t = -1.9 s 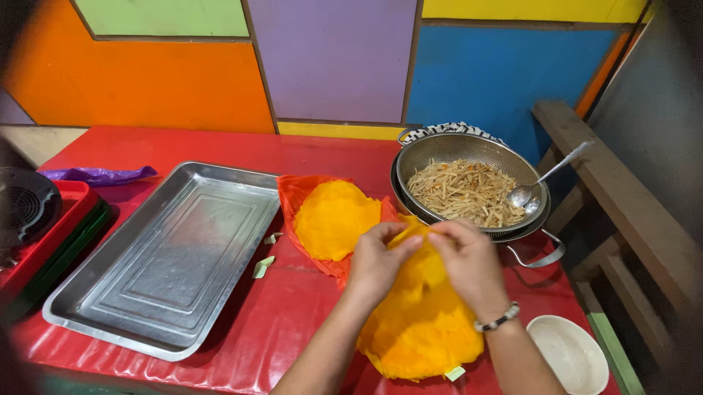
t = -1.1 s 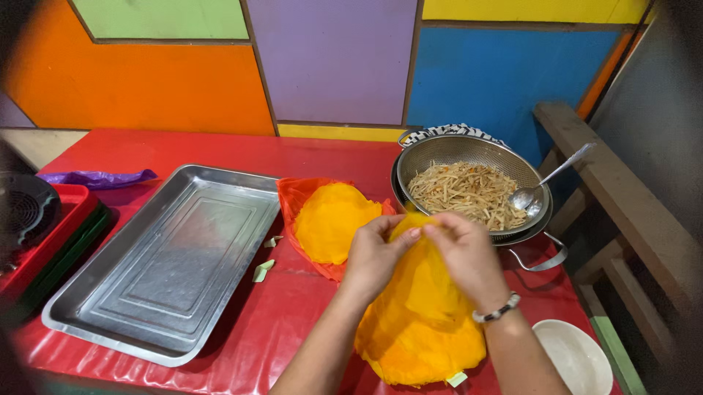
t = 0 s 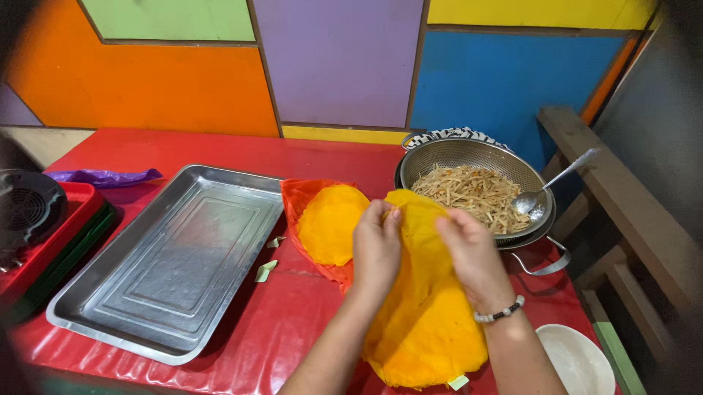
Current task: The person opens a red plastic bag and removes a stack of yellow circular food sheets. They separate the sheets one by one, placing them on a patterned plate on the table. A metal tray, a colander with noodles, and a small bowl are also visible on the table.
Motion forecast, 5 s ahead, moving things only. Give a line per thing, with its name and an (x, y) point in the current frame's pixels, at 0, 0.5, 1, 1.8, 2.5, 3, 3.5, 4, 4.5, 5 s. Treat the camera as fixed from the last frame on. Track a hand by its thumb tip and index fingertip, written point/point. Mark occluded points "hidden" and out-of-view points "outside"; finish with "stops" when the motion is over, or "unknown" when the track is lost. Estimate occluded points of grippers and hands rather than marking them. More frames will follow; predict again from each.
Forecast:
yellow round food sheet: (424, 247) (428, 248) (424, 247) (431, 243) (426, 239) (425, 250) (420, 257) (416, 262) (417, 249) (420, 255)
left hand: (396, 206)/(394, 213) (377, 206)/(375, 212) (404, 209)/(395, 212) (411, 209)/(408, 210) (401, 205)/(393, 208) (396, 202)/(394, 206) (399, 207)/(398, 210) (403, 210)/(400, 203) (391, 201)/(389, 206) (410, 217)/(400, 212)
right hand: (439, 220)/(430, 215) (448, 213)/(438, 208) (428, 227)/(425, 211) (430, 223)/(427, 209) (438, 213)/(432, 209) (426, 214)/(422, 211) (412, 227)/(408, 214) (417, 218)/(417, 211) (408, 218)/(406, 211) (421, 206)/(407, 214)

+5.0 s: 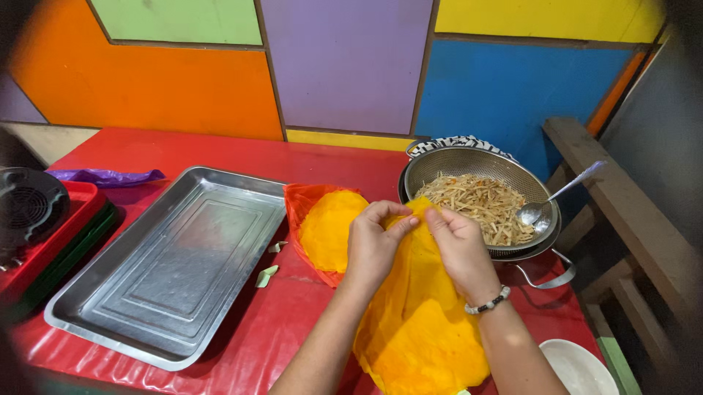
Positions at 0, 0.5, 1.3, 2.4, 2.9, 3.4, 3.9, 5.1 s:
yellow round food sheet: (402, 272) (405, 274) (406, 268) (382, 251) (353, 228) (346, 231) (324, 235) hidden
yellow round food sheet: (424, 258) (425, 258) (430, 254) (442, 254) (476, 265) (422, 205) (370, 203) (346, 223)
left hand: (416, 220)/(405, 215) (417, 224)/(406, 205) (407, 208)/(404, 208) (357, 196)/(353, 205) (348, 176)/(343, 187) (320, 216)/(315, 195) (347, 173)/(349, 168) (396, 271)/(404, 267)
right hand: (426, 210)/(412, 218) (422, 226)/(417, 216) (419, 224)/(416, 210) (466, 229)/(456, 225) (478, 223)/(466, 229) (423, 149)/(408, 159) (371, 156)/(370, 168) (436, 285)/(447, 259)

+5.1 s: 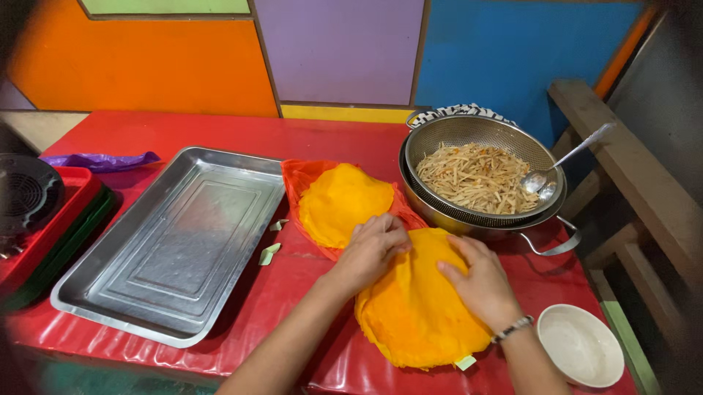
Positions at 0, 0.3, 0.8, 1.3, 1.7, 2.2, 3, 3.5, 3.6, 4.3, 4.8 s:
yellow round food sheet: (420, 296) (426, 285) (435, 282) (420, 255) (404, 275) (400, 275) (411, 261) (402, 241) (427, 252) (428, 250) (426, 260)
left hand: (398, 252)/(406, 247) (415, 222)/(419, 217) (442, 206)/(436, 209) (400, 183)/(392, 197) (445, 262)/(448, 252) (449, 257)/(444, 264) (427, 239)/(425, 242) (420, 226)/(420, 219) (427, 229)/(427, 223) (416, 214)/(419, 203) (425, 221)/(413, 207)
right hand: (439, 265)/(449, 238) (436, 267)/(434, 256) (477, 243)/(461, 232) (486, 260)/(471, 253) (476, 264)/(466, 254) (466, 262)/(456, 258) (452, 240)/(444, 235) (449, 232)/(448, 215) (444, 227)/(439, 209) stops

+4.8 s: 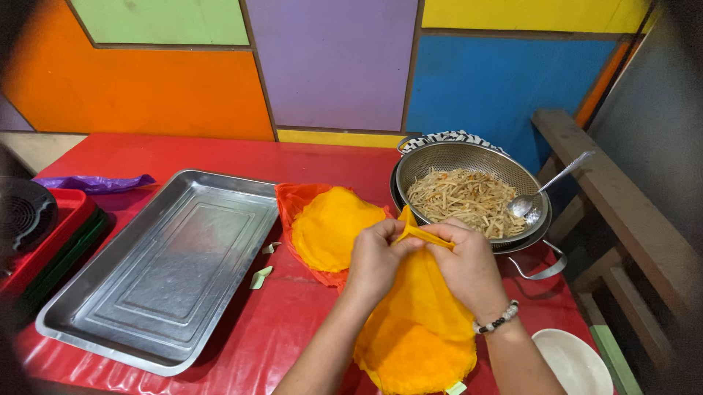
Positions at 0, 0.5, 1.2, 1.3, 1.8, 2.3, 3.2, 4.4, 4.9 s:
yellow round food sheet: (417, 280) (410, 275) (400, 270) (398, 267) (408, 260) (420, 296) (416, 331) stops
yellow round food sheet: hidden hidden (447, 267) (453, 265) (526, 263) (561, 264) (406, 278) (387, 278) (393, 270)
yellow round food sheet: hidden hidden (447, 267) (453, 265) (526, 263) (561, 264) (406, 278) (390, 278) (399, 270)
left hand: (416, 241)/(404, 228) (399, 232)/(399, 224) (371, 215)/(370, 226) (362, 214)/(362, 225) (355, 225)/(355, 236) (398, 230)/(408, 241) (364, 253)/(370, 257) (404, 284)/(382, 286) (396, 270)/(388, 274)
right hand: (434, 245)/(426, 231) (449, 237)/(437, 219) (478, 229)/(470, 236) (491, 231)/(484, 233) (602, 239)/(591, 237) (574, 192)/(557, 190) (440, 249)/(443, 229) (408, 285)/(404, 268) (415, 267)/(411, 249)

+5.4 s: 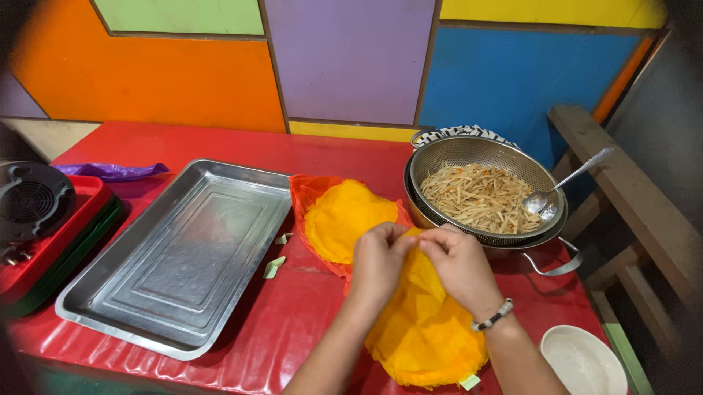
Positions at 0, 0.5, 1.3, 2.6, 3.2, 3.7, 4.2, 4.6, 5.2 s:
yellow round food sheet: (415, 274) (415, 268) (407, 245) (414, 264) (411, 263) (412, 268) (408, 269) (408, 267) (406, 255)
yellow round food sheet: (421, 274) (425, 268) (420, 242) (425, 262) (422, 259) (426, 266) (425, 265) (425, 259) (427, 239)
left hand: (411, 239)/(404, 238) (414, 232)/(409, 245) (398, 231)/(396, 257) (411, 224)/(412, 224) (417, 224)/(413, 221) (412, 228)/(417, 220) (404, 227)/(408, 216) (400, 232)/(408, 214) (393, 199)/(404, 201)
right hand: (425, 243)/(422, 241) (423, 242)/(419, 233) (434, 210)/(432, 209) (439, 217)/(433, 218) (431, 220)/(432, 216) (424, 230)/(420, 219) (433, 220)/(431, 216) (429, 222)/(426, 208) (446, 208)/(438, 208)

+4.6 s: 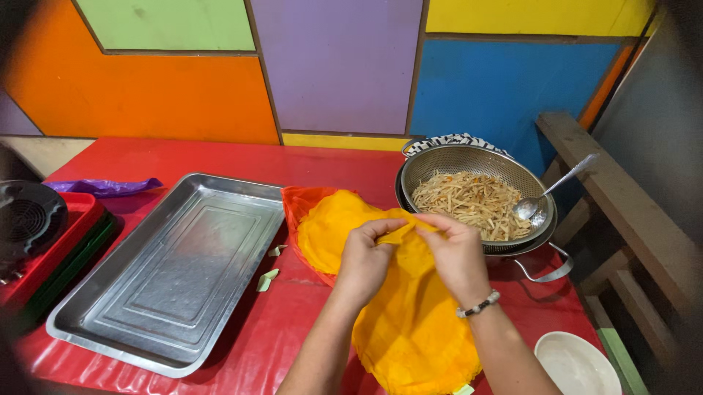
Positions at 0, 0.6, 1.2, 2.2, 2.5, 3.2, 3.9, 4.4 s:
yellow round food sheet: (417, 335) (417, 335) (417, 335) (417, 335) (417, 335) (417, 335) (411, 321) (398, 288)
yellow round food sheet: (401, 274) (399, 262) (383, 254) (317, 208) (338, 227) hidden hidden hidden
yellow round food sheet: (417, 266) (419, 246) (434, 249) (488, 267) (459, 261) (358, 224) (337, 227) (337, 227)
left hand: (392, 240)/(401, 222) (385, 207)/(396, 209) (350, 203)/(351, 218) (292, 157)/(299, 173) (356, 229)/(358, 225) (317, 208)/(325, 192) (375, 260)/(371, 256) (382, 230)/(377, 236)
right hand: (421, 229)/(418, 216) (437, 215)/(429, 215) (465, 220)/(458, 219) (493, 215)/(483, 222) (456, 203)/(446, 211) (367, 170)/(359, 174) (413, 269)/(417, 259) (445, 263)/(440, 263)

